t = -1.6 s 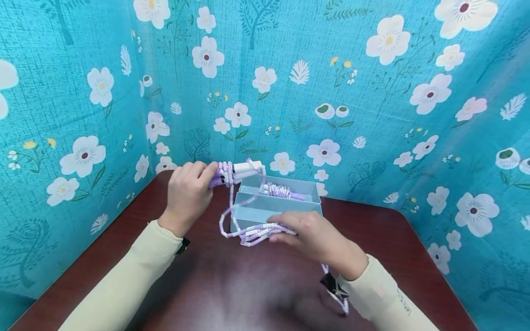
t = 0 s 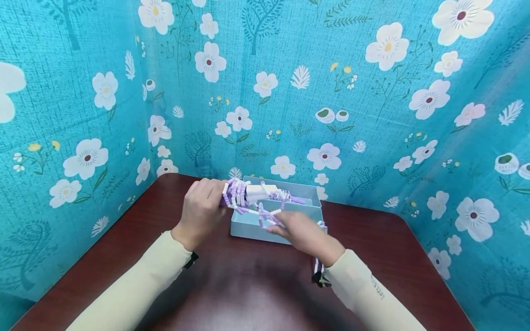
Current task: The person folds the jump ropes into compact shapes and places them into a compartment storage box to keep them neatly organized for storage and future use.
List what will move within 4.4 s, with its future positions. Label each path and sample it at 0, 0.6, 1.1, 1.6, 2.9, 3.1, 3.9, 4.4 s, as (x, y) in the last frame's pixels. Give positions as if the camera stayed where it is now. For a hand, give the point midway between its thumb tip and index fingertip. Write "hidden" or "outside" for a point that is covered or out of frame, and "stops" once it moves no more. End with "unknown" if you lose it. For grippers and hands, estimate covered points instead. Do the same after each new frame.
purple and white beaded jump rope: (241, 195) (233, 186) (246, 204) (255, 227) (254, 205) (254, 202) (247, 195) (250, 200)
left hand: (231, 188) (221, 180) (232, 193) (243, 211) (242, 195) (241, 193) (232, 187) (235, 193)
right hand: (274, 230) (265, 239) (271, 218) (273, 210) (266, 207) (259, 218) (256, 223) (267, 234)

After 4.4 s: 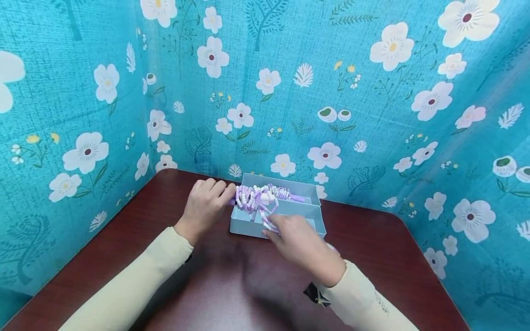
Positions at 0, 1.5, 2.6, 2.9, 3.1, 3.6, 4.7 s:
purple and white beaded jump rope: (252, 199) (256, 205) (252, 195) (256, 200) (255, 202) (256, 210) (260, 243)
left hand: (237, 191) (240, 192) (229, 184) (234, 190) (234, 191) (236, 197) (249, 228)
right hand: (269, 232) (262, 213) (264, 221) (268, 223) (265, 228) (263, 231) (263, 222)

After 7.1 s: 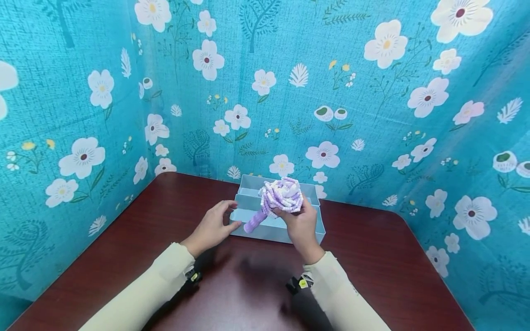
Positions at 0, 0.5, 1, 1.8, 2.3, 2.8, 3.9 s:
purple and white beaded jump rope: (277, 200) (283, 196) (287, 190) (287, 187) (282, 199) (281, 209) (277, 220)
right hand: (284, 199) (291, 193) (295, 185) (291, 183) (285, 195) (283, 206) (281, 214)

